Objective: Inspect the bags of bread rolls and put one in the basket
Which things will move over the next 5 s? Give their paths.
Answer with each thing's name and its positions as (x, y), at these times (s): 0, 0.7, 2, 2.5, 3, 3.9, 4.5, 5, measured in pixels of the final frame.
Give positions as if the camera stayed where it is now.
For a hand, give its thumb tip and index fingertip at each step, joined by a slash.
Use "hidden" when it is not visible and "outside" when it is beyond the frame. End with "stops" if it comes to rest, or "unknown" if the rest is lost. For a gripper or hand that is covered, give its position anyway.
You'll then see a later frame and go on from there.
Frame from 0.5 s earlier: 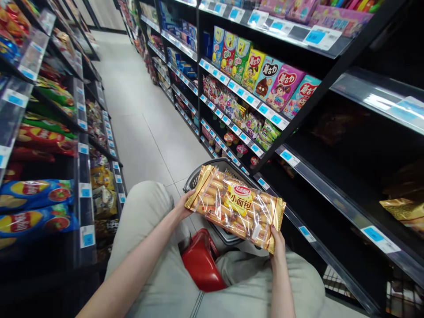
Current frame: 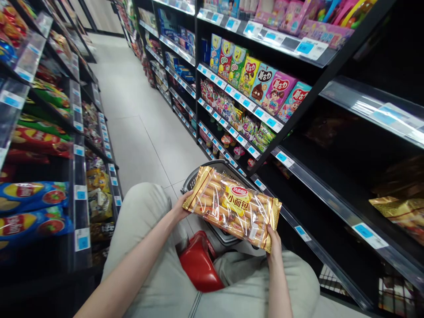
gold bag of bread rolls: (233, 207) (233, 206) (242, 212) (241, 212) (241, 211) (241, 211) (239, 211) (236, 214)
left hand: (194, 192)/(201, 192) (194, 193)/(202, 193) (203, 208)/(207, 194) (205, 208)/(207, 194) (205, 208)/(207, 196) (204, 209)/(206, 195) (205, 207)/(208, 196) (206, 207)/(208, 200)
right hand: (268, 225)/(266, 221) (269, 225)/(268, 220) (275, 229)/(279, 220) (274, 227)/(276, 221) (274, 227)/(277, 220) (273, 230)/(278, 221) (273, 226)/(273, 222) (269, 226)/(267, 225)

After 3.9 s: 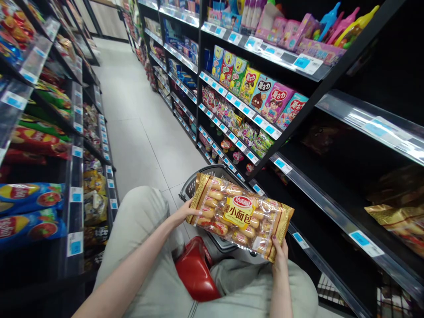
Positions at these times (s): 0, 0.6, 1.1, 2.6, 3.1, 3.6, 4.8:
gold bag of bread rolls: (239, 216) (237, 217) (234, 220) (225, 228) (231, 234) stops
left hand: (202, 214)/(205, 200) (204, 212)/(206, 201) (205, 212)/(206, 205) (185, 199)/(194, 204) (193, 204)/(202, 212) (197, 201)/(207, 209) (197, 203)/(207, 209)
right hand: (271, 236)/(275, 227) (271, 232)/(271, 228) (267, 232)/(265, 231) unknown

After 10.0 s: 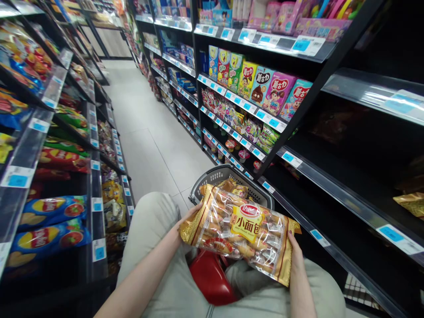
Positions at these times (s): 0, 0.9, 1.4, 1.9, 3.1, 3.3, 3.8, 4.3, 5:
gold bag of bread rolls: (241, 233) (241, 233) (240, 235) (241, 236) (248, 233) (248, 232) (250, 223) (245, 221) (237, 218)
left hand: (205, 205)/(217, 211) (206, 204)/(219, 211) (209, 203)/(220, 207) (210, 218)/(216, 207) (213, 220)/(217, 207) (211, 215)/(214, 205) (211, 220)/(212, 208) (211, 219)/(210, 207) (201, 203)/(204, 195)
right hand: (286, 230)/(278, 224) (285, 230)/(277, 225) (280, 230)/(269, 230) unknown

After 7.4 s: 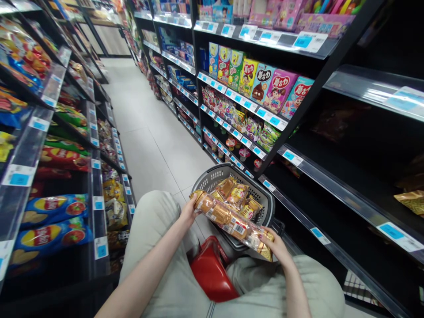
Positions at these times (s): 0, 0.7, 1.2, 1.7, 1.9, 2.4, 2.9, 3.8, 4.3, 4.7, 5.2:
gold bag of bread rolls: (232, 224) (232, 224) (233, 225) (232, 229) (232, 219) (246, 210) (251, 213) (248, 213) stops
left hand: (198, 195)/(200, 196) (197, 195)/(200, 197) (198, 195)/(200, 196) (198, 196)/(199, 199) (193, 196)/(197, 194) (204, 201)/(206, 194) (205, 212)/(210, 193) (206, 209)/(210, 195) (207, 208)/(211, 198) stops
right hand: (260, 235)/(260, 229) (261, 235)/(261, 229) (260, 236)/(260, 229) (261, 237)/(255, 246) (264, 236)/(260, 229) (280, 232)/(285, 221) (289, 230)/(291, 222) (287, 228)/(287, 225) stops

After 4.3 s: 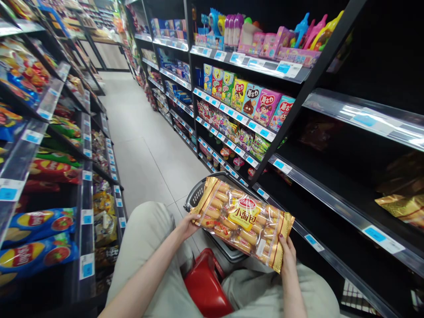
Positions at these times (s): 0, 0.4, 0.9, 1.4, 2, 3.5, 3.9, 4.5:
gold bag of bread rolls: (241, 222) (241, 222) (241, 222) (241, 222) (241, 222) (234, 227) (233, 231) (231, 232)
left hand: (201, 218)/(205, 207) (201, 218)/(205, 209) (201, 217)/(205, 209) (201, 217)/(205, 208) (201, 217)/(205, 207) (198, 223)/(199, 216) (199, 205)/(198, 202) (193, 210)/(191, 206)
right hand: (279, 235)/(280, 230) (279, 234)/(279, 232) (279, 234)/(278, 232) (278, 234)/(278, 231) (279, 234)/(278, 231) (266, 254)/(265, 245) (272, 242)/(268, 236) (272, 241)/(270, 236)

